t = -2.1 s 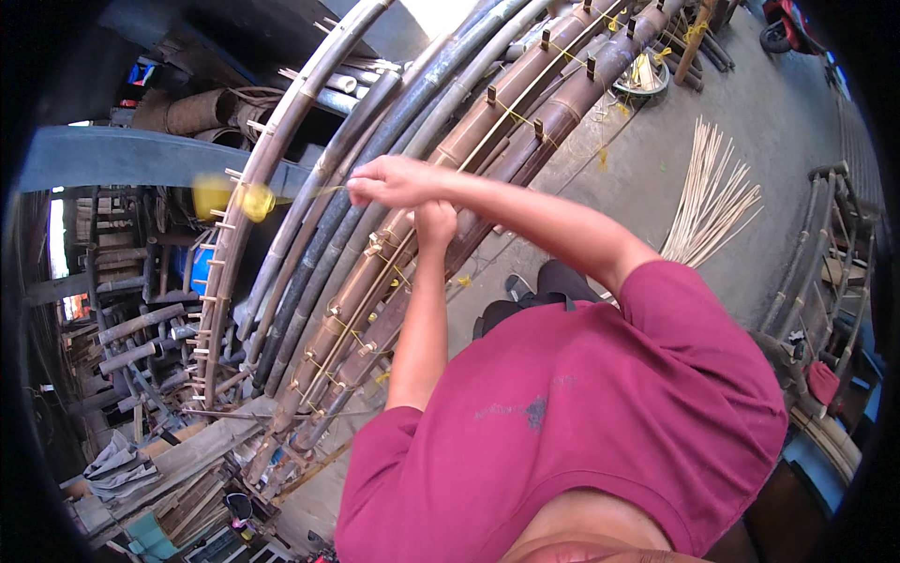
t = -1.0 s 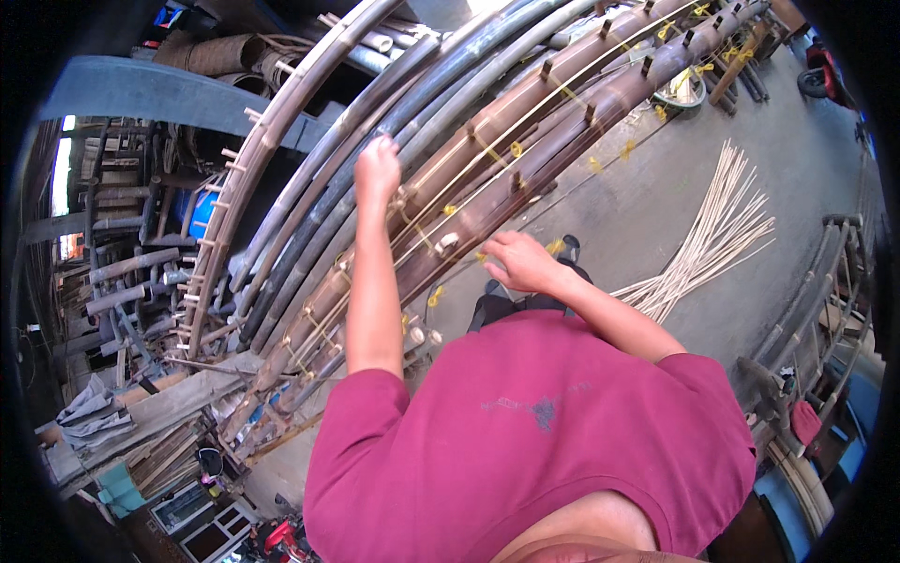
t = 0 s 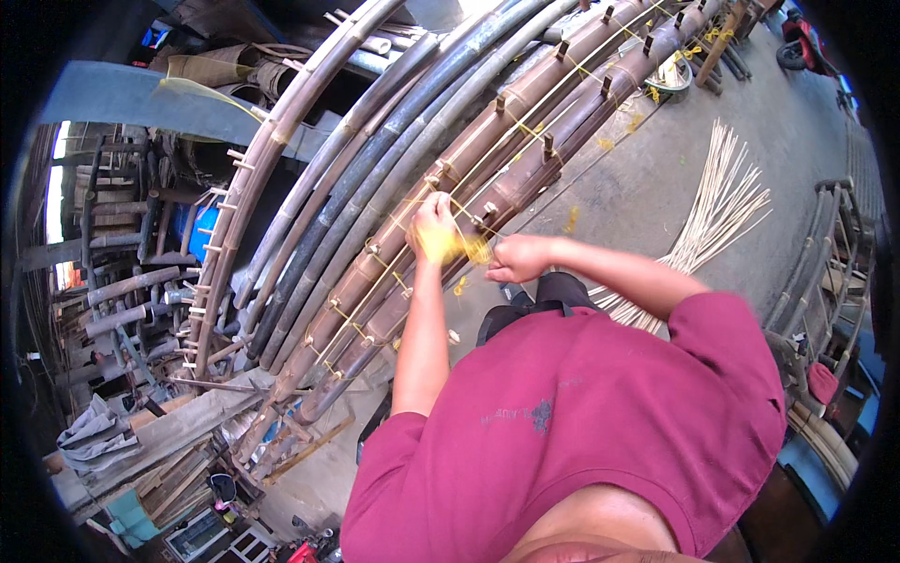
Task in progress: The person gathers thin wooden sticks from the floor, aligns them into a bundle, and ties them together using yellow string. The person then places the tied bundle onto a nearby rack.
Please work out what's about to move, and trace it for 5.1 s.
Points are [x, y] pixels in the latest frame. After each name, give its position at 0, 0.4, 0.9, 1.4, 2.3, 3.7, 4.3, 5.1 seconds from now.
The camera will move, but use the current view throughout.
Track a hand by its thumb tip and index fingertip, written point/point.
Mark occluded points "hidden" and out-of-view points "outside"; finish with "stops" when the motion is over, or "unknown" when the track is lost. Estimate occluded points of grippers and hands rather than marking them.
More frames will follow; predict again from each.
yellow string bundle: [457, 246] [485, 322] [501, 270] [479, 315] [467, 309] [557, 187] [579, 209] hidden
yellow string bundle: hidden [358, 91] [327, 168] hidden hidden [269, 64] hidden hidden
left hand: [444, 198]/[443, 200] [387, 158]/[390, 158] [363, 188]/[357, 208] [444, 176]/[434, 171] [444, 214]/[444, 221] [123, 103]/[133, 100] [324, 201]/[319, 196] [392, 258]/[399, 251]
right hand: [479, 279]/[502, 274] [494, 334]/[509, 327] [526, 313]/[541, 305] [507, 338]/[519, 327] [499, 334]/[508, 326] [590, 187]/[587, 199] [591, 217]/[569, 227] [336, 240]/[356, 232]

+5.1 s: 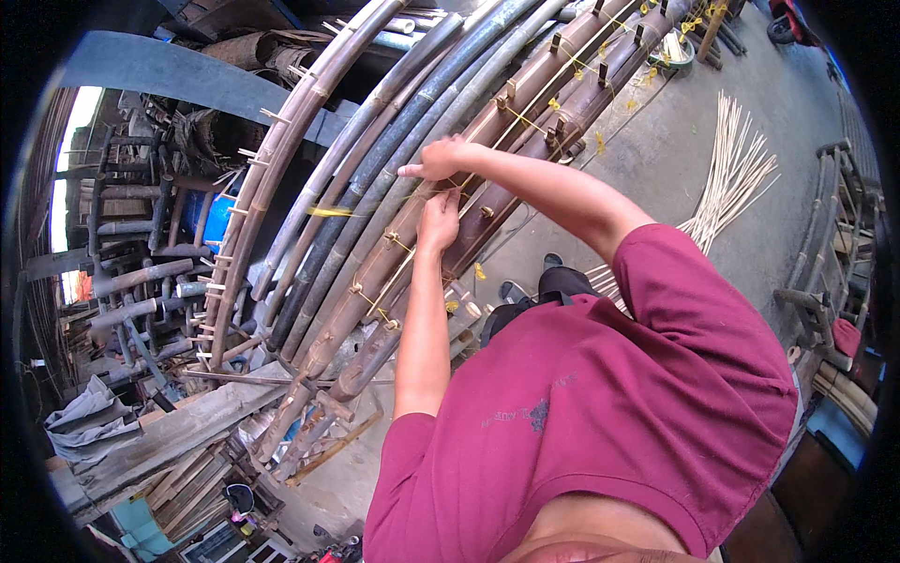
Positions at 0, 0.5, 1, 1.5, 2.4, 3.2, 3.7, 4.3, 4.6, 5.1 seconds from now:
long knife: [239, 377] [239, 377] [239, 377] [239, 377] [239, 377] [239, 377] [239, 377] [324, 361] [391, 457] [402, 454]
yellow string bundle: [330, 213] [487, 261] hidden hidden hidden hidden hidden hidden hidden hidden
yellow string bundle: hidden [389, 130] [495, 122] [495, 122] [495, 122] hidden hidden hidden hidden hidden
yellow string bundle: hidden hidden [441, 314] [326, 292] [467, 315] [230, 295] [425, 362] hidden hidden hidden
left hand: [452, 192]/[455, 190] [417, 144]/[428, 146] [397, 248]/[394, 247] [413, 250]/[415, 249] [353, 263]/[353, 260] [377, 309]/[379, 305] [355, 250]/[357, 252] [343, 402]/[331, 411] [400, 447]/[398, 459] [412, 442]/[415, 453]
right hand: [396, 167]/[414, 164] [489, 267]/[508, 265] [462, 291]/[454, 296] [354, 227]/[373, 225] [429, 345]/[427, 338] [340, 343]/[368, 342] [427, 360]/[440, 354] [438, 346]/[448, 335] [458, 340]/[468, 326] [473, 318]/[481, 304]

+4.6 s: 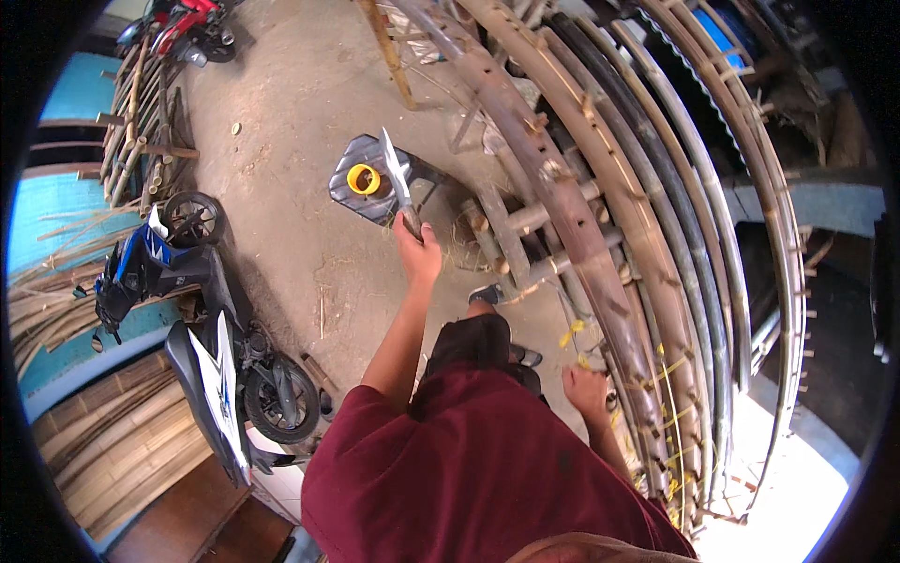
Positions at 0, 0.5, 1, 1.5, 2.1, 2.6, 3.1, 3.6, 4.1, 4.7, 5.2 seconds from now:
long knife: [399, 183] [374, 158] [375, 168] hidden hidden hidden hidden hidden hidden hidden hidden
thin bamboo stick: hidden hidden hidden hidden hidden hidden [498, 415] [548, 552] [665, 433] [691, 442] [695, 476]
left hand: [428, 224]/[403, 210] [392, 179]/[372, 177] [469, 285]/[461, 275] [567, 345]/[561, 334] [595, 489]/[598, 480] [529, 494]/[531, 486] [523, 496]/[525, 490] [574, 543]/[578, 538] [669, 533]/[668, 526] [693, 539]/[699, 531] [684, 554]/[685, 550]
right hand: [568, 368]/[576, 380] [579, 383]/[589, 396] [561, 377]/[565, 379] [577, 475]/[574, 470] [555, 504]/[552, 499] [509, 471]/[507, 467] [509, 471]/[506, 470] outside [669, 542]/[669, 538] [629, 554]/[629, 549] outside

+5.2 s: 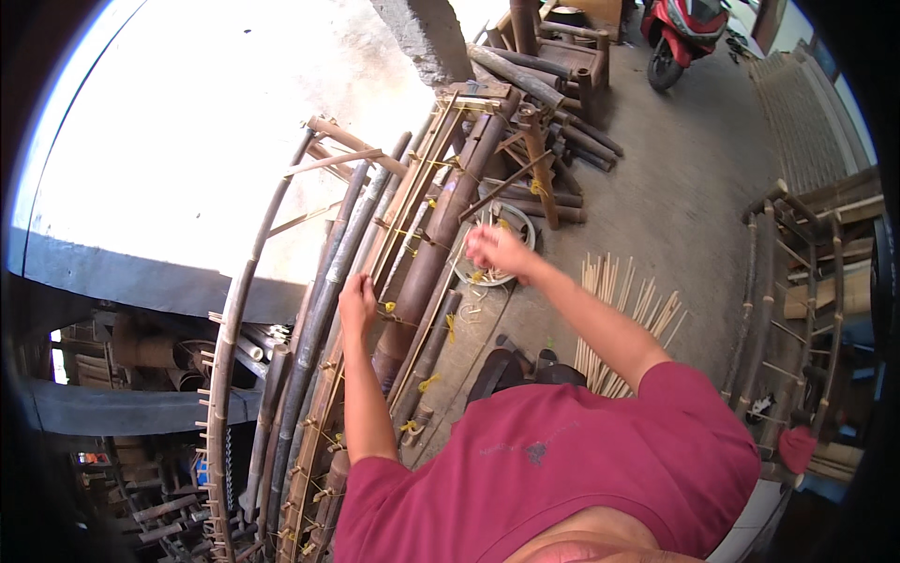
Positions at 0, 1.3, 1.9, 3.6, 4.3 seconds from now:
thin bamboo stick: [354, 331] [400, 276] [342, 365] stops
yellow string bundle: hidden hidden [285, 155] [301, 139] [498, 159]
left hand: [371, 277]/[370, 278] [426, 191]/[424, 188] [436, 178]/[432, 183] [464, 123]/[459, 123] [411, 110]/[414, 114]
right hand: [472, 238]/[468, 239] [477, 186]/[476, 192] [371, 170]/[376, 178] [410, 120]/[417, 120] [508, 147]/[523, 151]

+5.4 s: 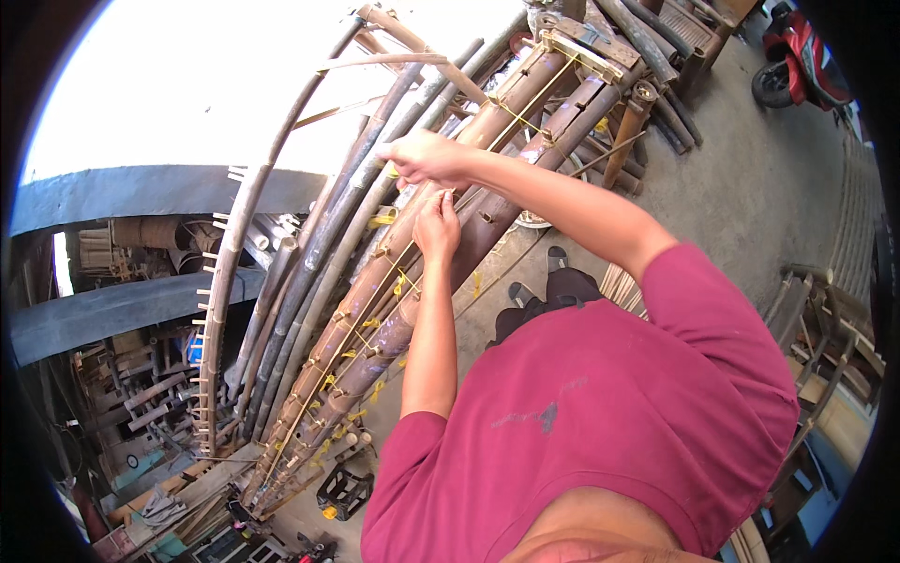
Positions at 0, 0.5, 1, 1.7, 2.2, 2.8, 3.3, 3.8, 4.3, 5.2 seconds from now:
yellow string bundle: [382, 218] [533, 326] hidden hidden hidden hidden hidden hidden hidden hidden
yellow string bundle: hidden hidden [470, 262] [245, 306] [292, 300] [334, 295] [360, 247] [318, 241] [426, 338] hidden
left hand: [451, 194]/[450, 191] [413, 148]/[410, 151] [402, 257]/[398, 250] [404, 261]/[400, 252] [403, 254]/[406, 251] [407, 255]/[410, 251] [405, 256]/[409, 254] [405, 253]/[409, 251] [359, 223]/[373, 222] [363, 313]/[363, 303]
right hand: [402, 182]/[422, 196] [489, 273]/[499, 269] [356, 274]/[357, 288] [241, 289]/[251, 277] [344, 244]/[370, 235] [338, 244]/[354, 226] [345, 230]/[356, 239] [312, 213]/[319, 223] [438, 337]/[451, 333] [284, 332]/[293, 335]

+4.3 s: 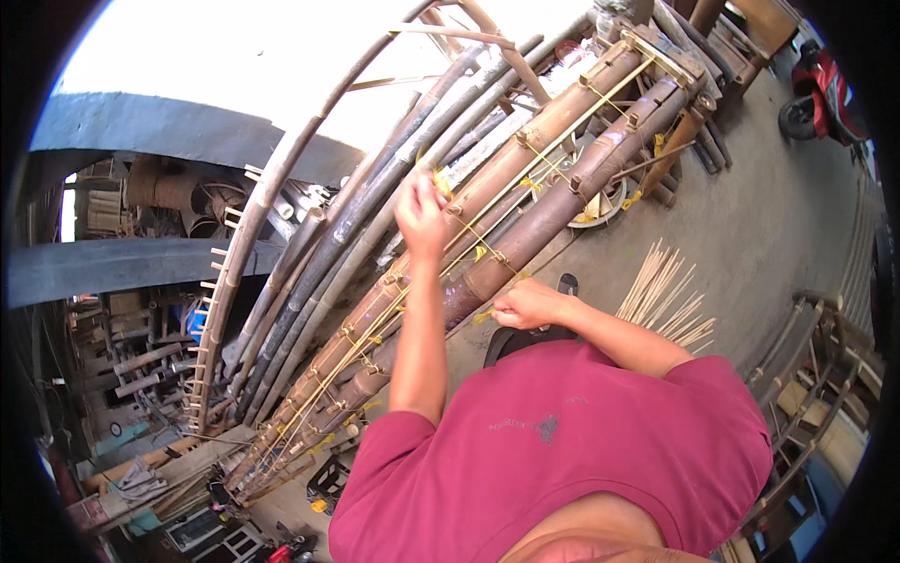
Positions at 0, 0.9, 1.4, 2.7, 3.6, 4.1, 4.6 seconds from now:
yellow string bundle: hidden [304, 238] [458, 430] hidden hidden hidden hidden
yellow string bundle: hidden hidden hidden [244, 317] [438, 436] hidden hidden
left hand: [427, 181]/[441, 183] [410, 288]/[410, 278] [404, 284]/[408, 281] [359, 337]/[365, 331] [313, 364]/[313, 353] [340, 375]/[336, 369] [330, 377]/[334, 368]
right hand: [500, 314]/[512, 312] [323, 299]/[331, 305] [436, 366]/[455, 362] [329, 382]/[347, 378] [390, 399]/[405, 397] [360, 399]/[354, 402] [282, 389]/[300, 391]

